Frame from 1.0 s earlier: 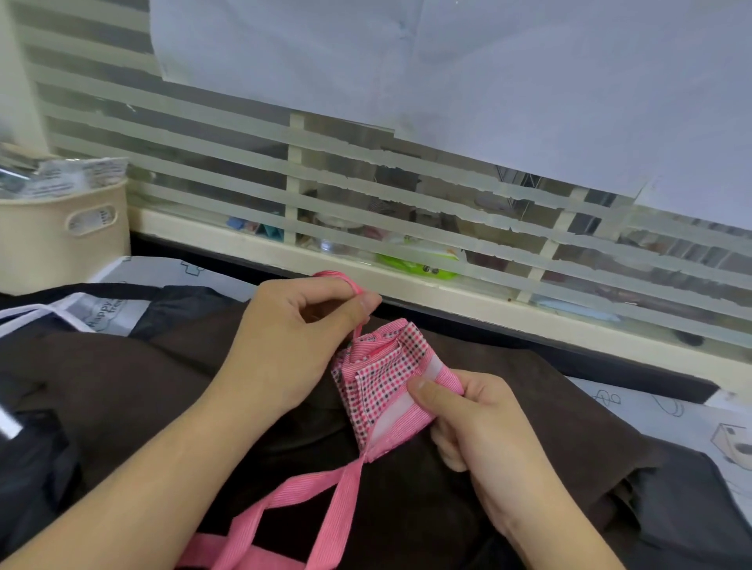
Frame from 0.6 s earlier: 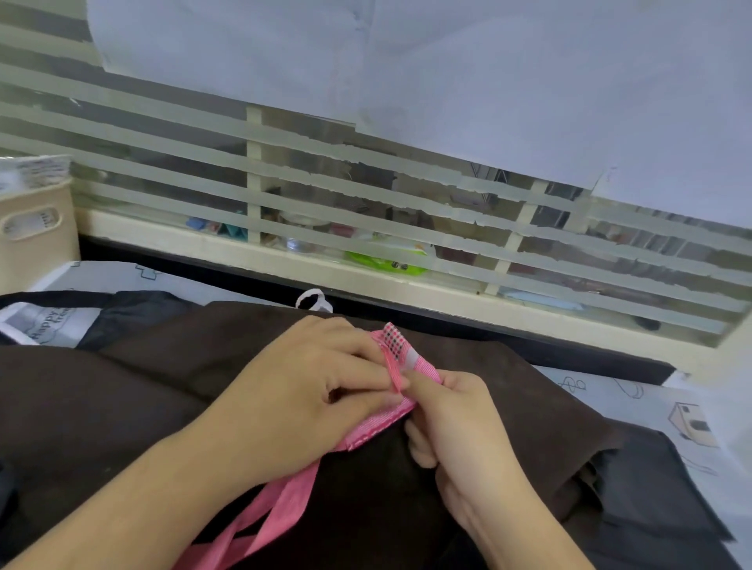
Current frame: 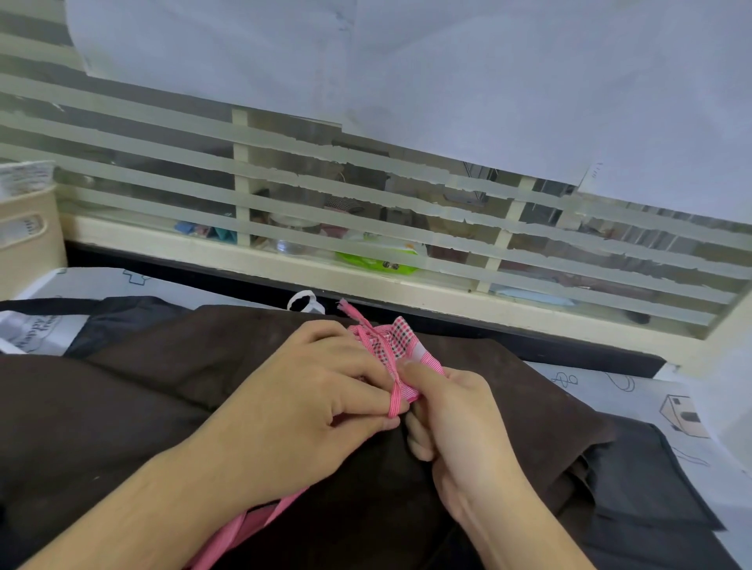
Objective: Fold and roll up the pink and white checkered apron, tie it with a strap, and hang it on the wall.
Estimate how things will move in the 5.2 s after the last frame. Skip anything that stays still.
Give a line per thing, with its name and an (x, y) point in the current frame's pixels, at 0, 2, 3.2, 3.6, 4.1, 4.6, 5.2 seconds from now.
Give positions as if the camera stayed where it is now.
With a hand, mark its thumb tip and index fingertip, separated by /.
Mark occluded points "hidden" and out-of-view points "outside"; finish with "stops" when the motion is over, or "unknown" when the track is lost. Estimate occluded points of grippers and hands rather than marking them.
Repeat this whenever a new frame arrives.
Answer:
pink and white checkered apron: (390, 367) (361, 413) (369, 484) (364, 475) (365, 476) (363, 477) (359, 470)
left hand: (401, 422)/(401, 432) (345, 332)/(348, 315) (389, 432)/(398, 439) (379, 400)/(384, 416) (392, 407)/(400, 420) (395, 421)/(397, 428) (385, 397)/(390, 413)
right hand: (399, 373)/(423, 404) (386, 388)/(408, 413) (394, 428)/(394, 431) (404, 425)/(401, 440) (384, 406)/(380, 410) (378, 393)/(377, 393) (395, 392)/(381, 372)

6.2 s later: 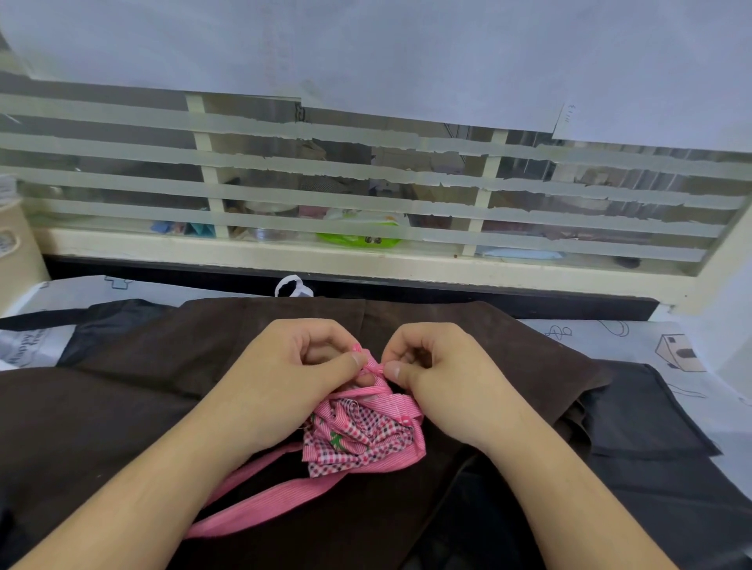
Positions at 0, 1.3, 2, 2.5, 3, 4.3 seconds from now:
pink and white checkered apron: (362, 428) (354, 421) (360, 412) (352, 394) (357, 374) (343, 393)
left hand: (363, 358)/(372, 368) (358, 363)/(375, 364) (359, 351)/(367, 355) (330, 341)/(336, 351) (322, 333)/(335, 341) (334, 323)/(344, 343)
right hand: (391, 365)/(387, 378) (369, 371)/(365, 365) (373, 355)/(384, 369) (395, 350)/(409, 375) (418, 306)/(416, 324) (371, 364)/(379, 384)

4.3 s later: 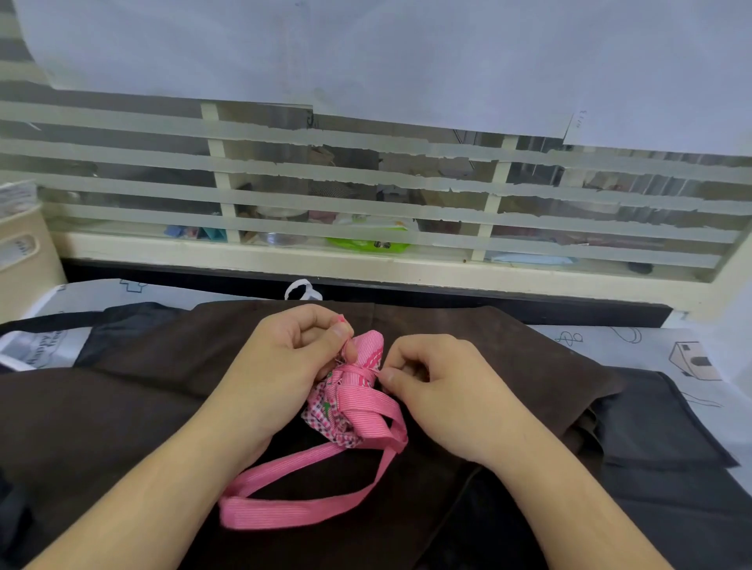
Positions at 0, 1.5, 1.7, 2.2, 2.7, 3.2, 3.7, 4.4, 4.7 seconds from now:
pink and white checkered apron: (353, 397) (384, 402) (375, 376) (353, 360) (372, 376) (360, 392) (367, 397) (356, 383) (358, 388)
left hand: (344, 327)/(354, 348) (392, 370)/(377, 360) (415, 390)/(373, 320) (333, 379)/(368, 319) (373, 368)/(376, 365) (356, 334)/(372, 348) (369, 354)/(384, 367) (362, 336)/(368, 322) (359, 334)/(365, 320)
right hand: (381, 369)/(388, 389) (391, 343)/(384, 349) (396, 339)/(385, 340) (379, 353)/(372, 357) (387, 341)/(374, 354) (385, 348)/(377, 359) (384, 358)/(360, 315) (385, 350)/(369, 348) (381, 347)/(362, 350)

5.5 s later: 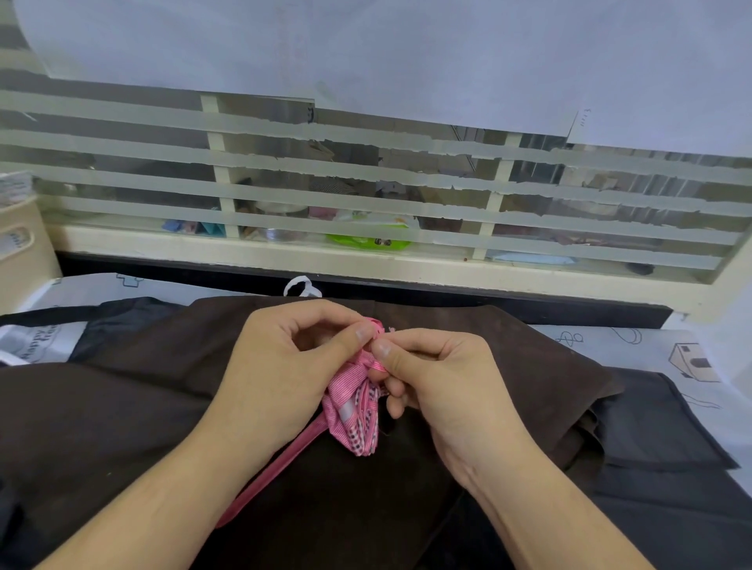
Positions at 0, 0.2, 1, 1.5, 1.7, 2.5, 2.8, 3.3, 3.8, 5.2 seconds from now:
pink and white checkered apron: (355, 397) (354, 395) (362, 392) (363, 401) (356, 395) (363, 415) (371, 414) (372, 413) (370, 409) (370, 405)
left hand: (363, 331)/(373, 327) (348, 348)/(359, 338) (370, 341)/(376, 332) (372, 341)/(380, 338) (347, 328)/(367, 338) (359, 353)/(373, 364) (366, 356)/(379, 366) (369, 354)/(381, 364) (370, 354)/(381, 355) (366, 354)/(379, 361)
right hand: (377, 347)/(366, 346) (384, 342)/(371, 345) (380, 355)/(367, 357) (373, 360)/(364, 364) (392, 346)/(387, 331) (375, 366)/(359, 356) (382, 348)/(374, 339) (381, 355)/(372, 334) (387, 361)/(367, 351) (386, 365)/(366, 343)

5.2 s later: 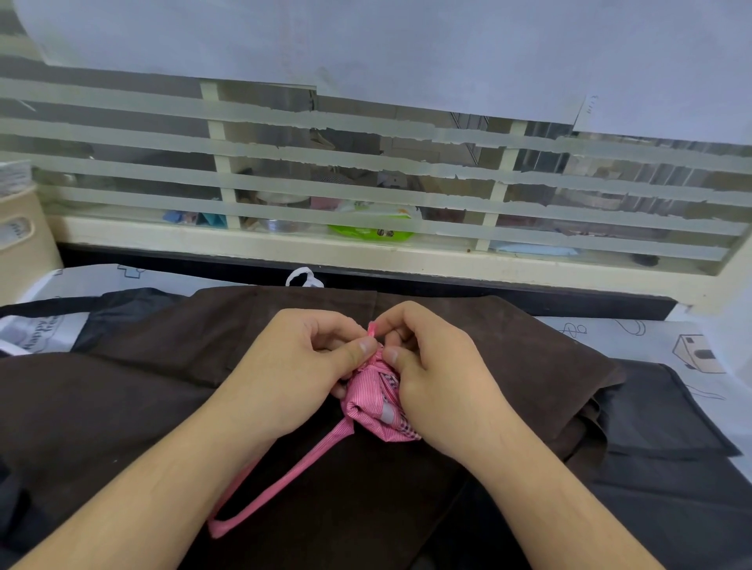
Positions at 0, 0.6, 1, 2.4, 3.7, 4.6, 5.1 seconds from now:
pink and white checkered apron: (374, 395) (371, 398) (371, 397) (372, 393) (390, 408) (386, 404) (379, 397)
left hand: (370, 344)/(382, 351) (368, 345)/(377, 362) (365, 345)/(373, 359) (368, 350)/(378, 323) (381, 364)/(388, 360) (378, 364)/(383, 365) (359, 336)/(365, 356)
right hand: (390, 355)/(369, 333) (378, 359)/(378, 345) (375, 359)/(371, 353) (380, 354)/(368, 354) (394, 353)/(376, 366) stops

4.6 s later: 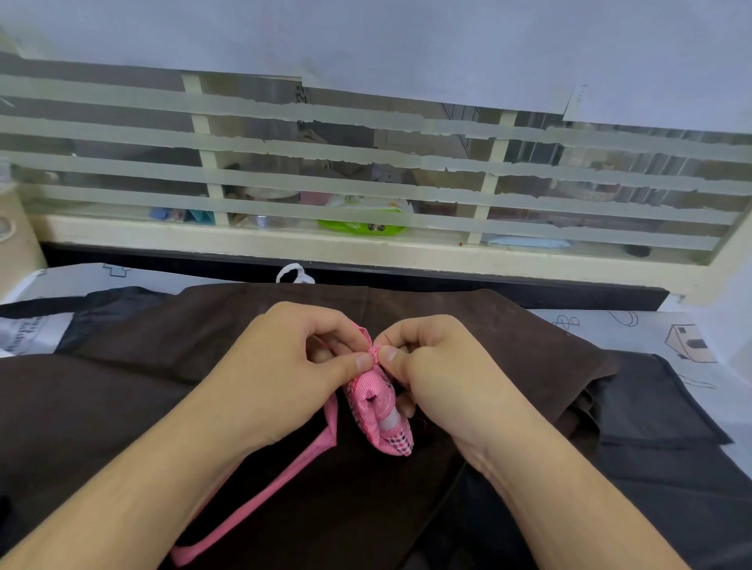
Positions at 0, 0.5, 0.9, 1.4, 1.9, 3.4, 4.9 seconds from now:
pink and white checkered apron: (376, 400) (370, 392) (377, 403) (375, 408) (374, 402) (368, 405) (362, 408)
left hand: (368, 359)/(372, 360) (349, 331)/(355, 351) (386, 358)/(376, 375) (377, 366)/(383, 366) (376, 358)/(379, 360) (351, 362)/(358, 370) (349, 375)/(344, 387)

